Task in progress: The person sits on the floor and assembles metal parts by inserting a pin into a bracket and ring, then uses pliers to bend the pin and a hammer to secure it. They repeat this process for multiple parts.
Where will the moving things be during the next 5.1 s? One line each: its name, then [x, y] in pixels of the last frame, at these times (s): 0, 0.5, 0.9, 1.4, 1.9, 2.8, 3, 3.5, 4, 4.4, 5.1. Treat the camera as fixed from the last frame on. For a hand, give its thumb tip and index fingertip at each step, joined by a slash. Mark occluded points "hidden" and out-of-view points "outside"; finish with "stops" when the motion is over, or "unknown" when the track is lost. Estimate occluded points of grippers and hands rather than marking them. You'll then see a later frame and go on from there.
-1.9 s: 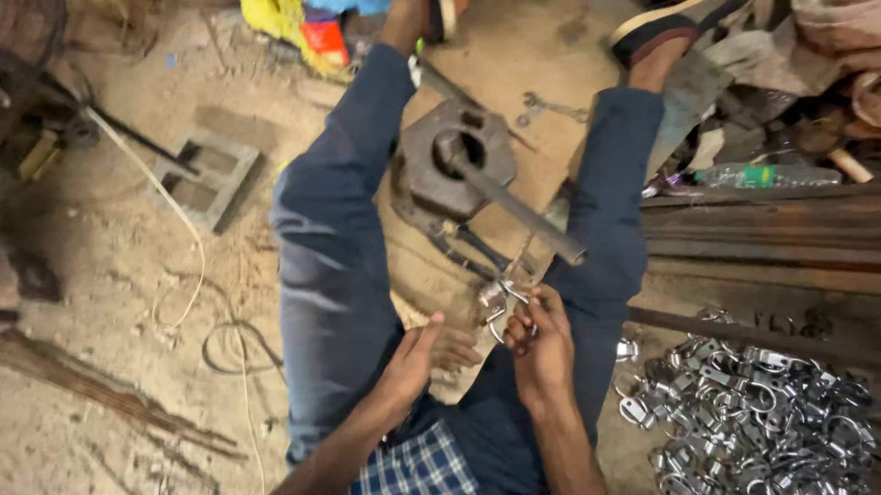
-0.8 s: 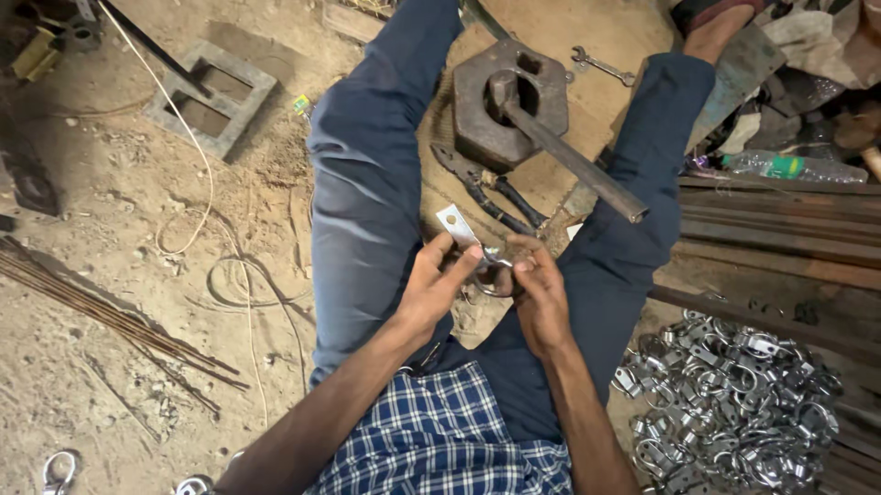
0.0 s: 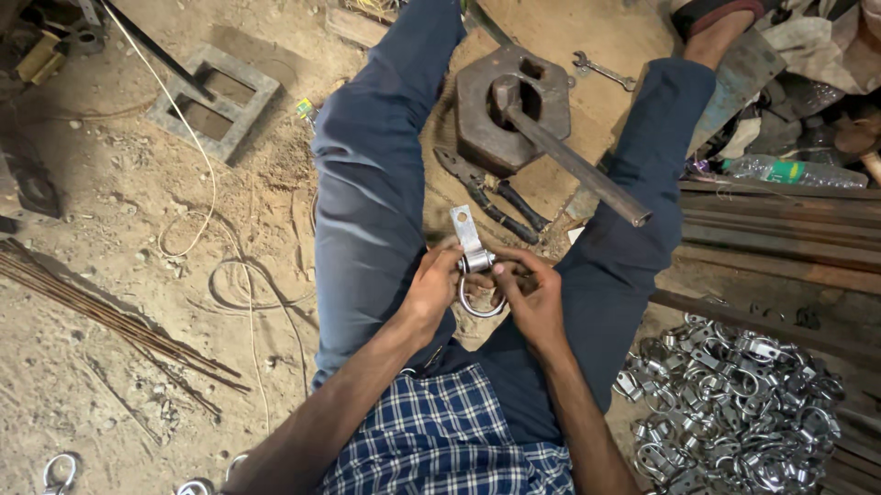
shiny metal ring clamp with bracket and bolt: [476, 263] [484, 262] [491, 246] [477, 239] [457, 229] [451, 252] [448, 248] [447, 251] [457, 249] [444, 254] [466, 261]
rusty pliers with black handles: [485, 190] [485, 190] [485, 190] [485, 190] [494, 184] [579, 226] [558, 229] [530, 259] [530, 249] [498, 275] [521, 289]
left hand: [457, 248]/[480, 246] [466, 256]/[486, 246] [484, 253]/[486, 229] [455, 237]/[481, 227] [455, 232]/[473, 210] [444, 224]/[461, 245] [438, 221]/[458, 247] [439, 223]/[458, 254] [447, 223]/[464, 251] [437, 225]/[449, 257] [455, 232]/[469, 260]
right hand: [496, 270]/[493, 252] [503, 264]/[499, 249] [512, 257]/[508, 242] [522, 253]/[515, 238] [507, 237]/[513, 193] [575, 278]/[574, 257] [553, 272]/[553, 275] [542, 281]/[533, 296] [528, 284]/[510, 290] [522, 317]/[513, 284] [560, 338]/[535, 294]

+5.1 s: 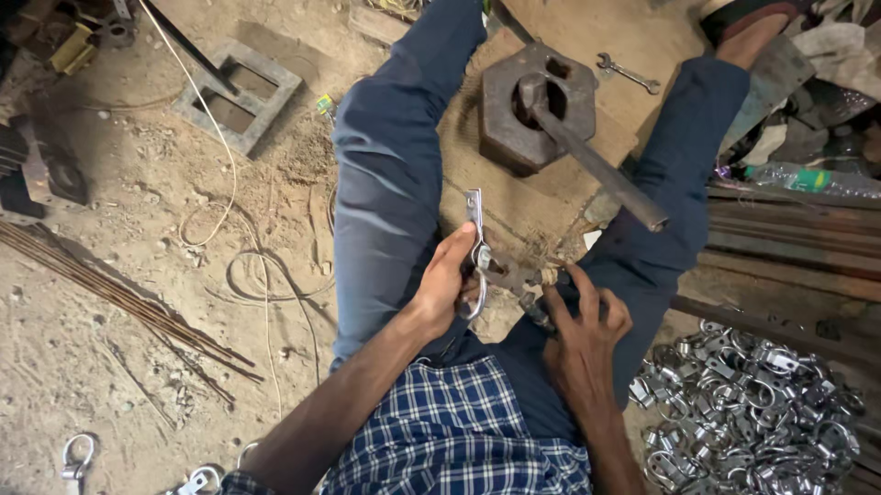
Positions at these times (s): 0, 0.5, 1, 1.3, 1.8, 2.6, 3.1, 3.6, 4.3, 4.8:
shiny metal ring clamp with bracket and bolt: [479, 257] [484, 260] [492, 268] [495, 289] [501, 286] [499, 285] [499, 302] [499, 304] [504, 305] [502, 311]
rusty pliers with black handles: [533, 289] [535, 286] [539, 288] [545, 299] [551, 298] [556, 297] [553, 307] [553, 311] [556, 317] [556, 323]
left hand: [469, 228]/[483, 256] [476, 231]/[492, 256] [485, 237]/[499, 267] [500, 258]/[492, 296] [502, 258]/[498, 302] [498, 254]/[500, 286] [509, 273]/[508, 305] [510, 274]/[510, 300] [513, 274]/[518, 302] [511, 279]/[525, 284]
right hand: [571, 338]/[548, 293] [574, 333]/[552, 292] [565, 339]/[554, 295] [583, 337]/[563, 299] [594, 334]/[567, 300] [593, 318]/[577, 300] [601, 342]/[579, 308] [596, 344]/[579, 266] [591, 356]/[572, 273] [583, 363]/[575, 277]

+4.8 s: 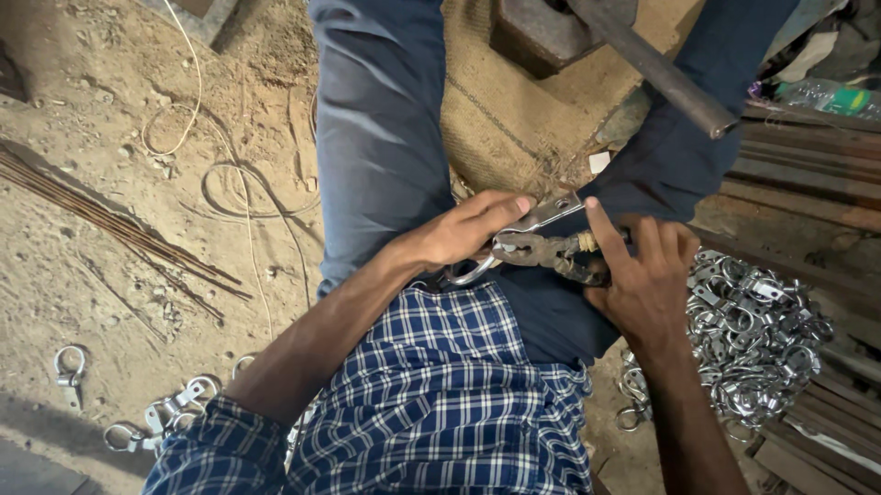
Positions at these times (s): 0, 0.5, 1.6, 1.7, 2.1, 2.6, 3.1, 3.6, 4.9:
shiny metal ring clamp with bracket and bolt: [502, 241] [506, 237] [494, 197] [491, 188] [498, 183] [492, 181] [495, 185] [491, 186] [504, 189]
rusty pliers with black handles: [562, 254] [560, 250] [544, 227] [543, 226] [552, 213] [550, 213] [556, 216] stops
left hand: [516, 205]/[528, 212] [515, 198]/[534, 204] [487, 162]/[499, 183] [479, 155]/[494, 171] [486, 148]/[502, 180] [480, 144]/[494, 167] [483, 147]/[497, 172] [486, 148]/[497, 176] [495, 156]/[511, 165]
right hand: [584, 296]/[588, 204] [576, 278]/[589, 200] [567, 252]/[570, 205] [565, 254]/[566, 213] [570, 259]/[598, 178] [567, 255]/[603, 172] [582, 253]/[598, 230] [587, 252]/[594, 225] [570, 258]/[587, 198]

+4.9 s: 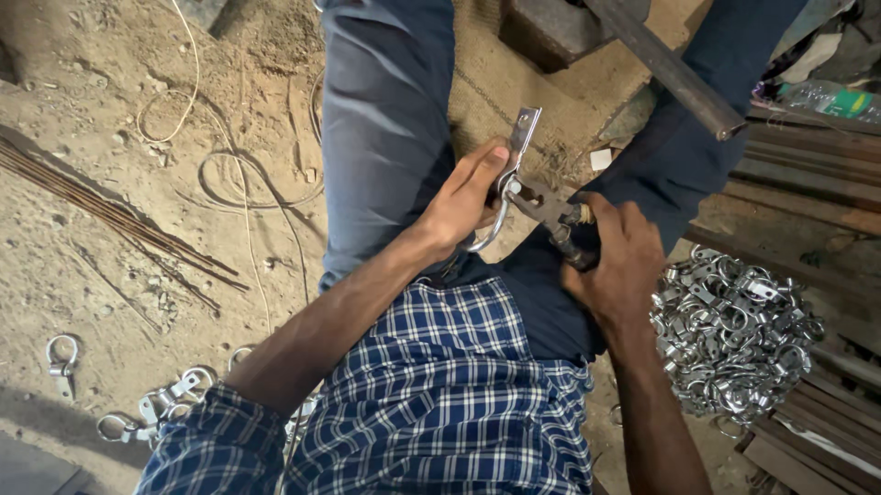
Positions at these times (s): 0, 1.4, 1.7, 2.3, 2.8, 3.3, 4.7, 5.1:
shiny metal ring clamp with bracket and bolt: [508, 186] [495, 184] [491, 181] [509, 179] [515, 192] [530, 219] [510, 166] [505, 164]
rusty pliers with black handles: [559, 217] [547, 215] [547, 215] [583, 231] [559, 278] [560, 290] [612, 203] [562, 214]
left hand: [501, 152]/[516, 161] [485, 142]/[493, 168] [483, 143]/[484, 166] [499, 152]/[499, 164] [507, 161]/[508, 172] [530, 197]/[526, 202] [520, 154]/[518, 146] [501, 148]/[507, 144]
right hand: [573, 256]/[592, 196] [568, 264]/[581, 197] [566, 263]/[577, 199] [597, 273]/[593, 233] [586, 337]/[558, 303] [617, 358]/[562, 322] [599, 247]/[602, 200] [560, 240]/[554, 212]

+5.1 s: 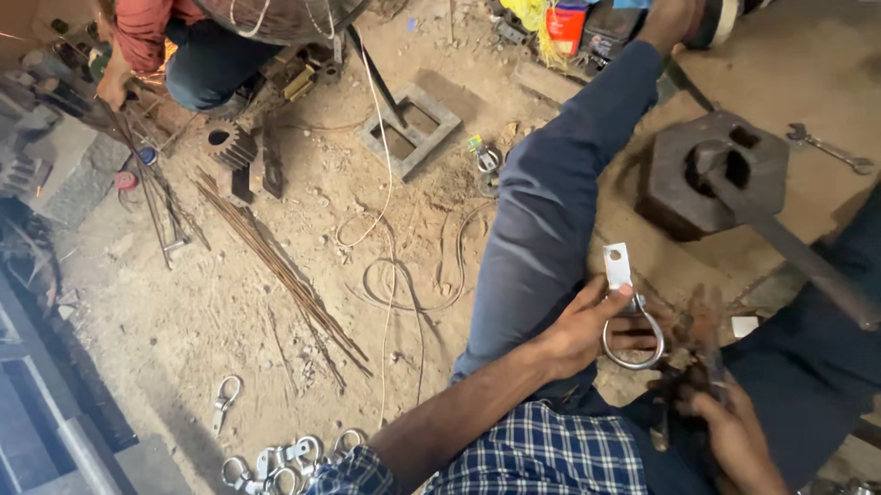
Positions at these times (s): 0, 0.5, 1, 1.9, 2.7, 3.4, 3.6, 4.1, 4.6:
shiny metal ring clamp with bracket and bolt: [629, 305] [648, 323] [633, 323] [607, 343] [653, 324] [626, 330] stops
rusty pliers with black handles: [695, 368] [688, 338] [695, 331] stops
small open-ended wrench: [830, 148] [830, 148] [830, 148] [807, 176] [846, 340] [748, 357] [749, 354] [749, 355] [763, 328]
left hand: [625, 290]/[633, 288] [637, 310]/[665, 305] [663, 340]/[652, 295] [612, 354]/[600, 330] [660, 317]/[667, 300] [640, 328]/[649, 324] [643, 327]/[648, 322] [640, 328]/[646, 321] [628, 318]/[642, 316]
right hand: [690, 396]/[686, 365] [698, 351]/[720, 339] [755, 334]/[758, 317] [801, 204]/[810, 173] [822, 351]/[808, 344] [727, 343]/[731, 332] [727, 343]/[730, 332] [724, 342]/[731, 330] [747, 342]/[756, 320]

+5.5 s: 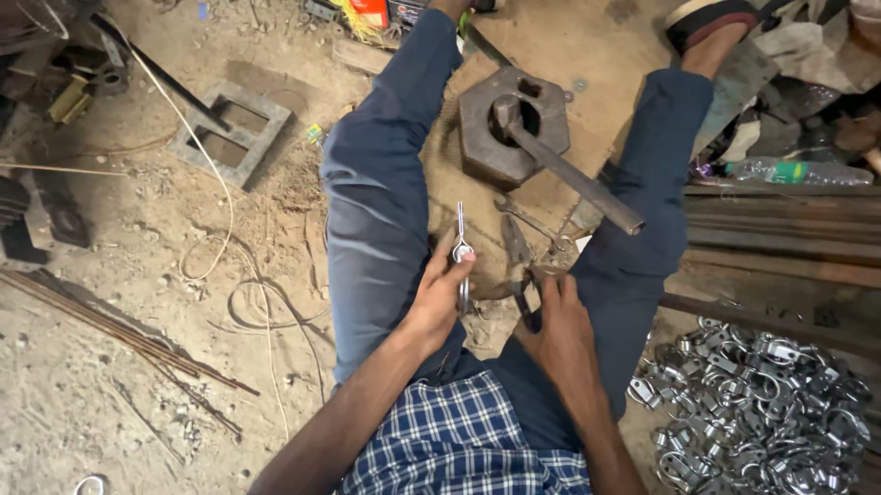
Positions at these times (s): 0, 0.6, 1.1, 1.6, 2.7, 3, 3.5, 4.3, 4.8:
shiny metal ring clamp with bracket and bolt: [463, 254] [459, 268] [459, 266] [476, 252] [491, 260] [483, 249] [495, 274] [492, 297] [497, 308]
rusty pliers with black handles: [523, 271] [519, 295] [511, 293] [521, 301] [529, 310] [529, 308] [575, 297] [549, 305] [551, 310]
left hand: [468, 256]/[462, 230] [442, 251]/[476, 257] [446, 258]/[474, 235] [475, 256]/[471, 232] [489, 270]/[488, 244] [481, 259]/[473, 235] [475, 265]/[493, 269] [492, 272]/[502, 291] [499, 283]/[499, 307]
right hand: [515, 324]/[535, 270] [534, 351]/[526, 295] [531, 348]/[514, 305] [545, 353]/[526, 315] [553, 359]/[533, 315] [554, 364]/[544, 321] [578, 349]/[567, 312] [601, 344]/[559, 305] [602, 333]/[569, 307]

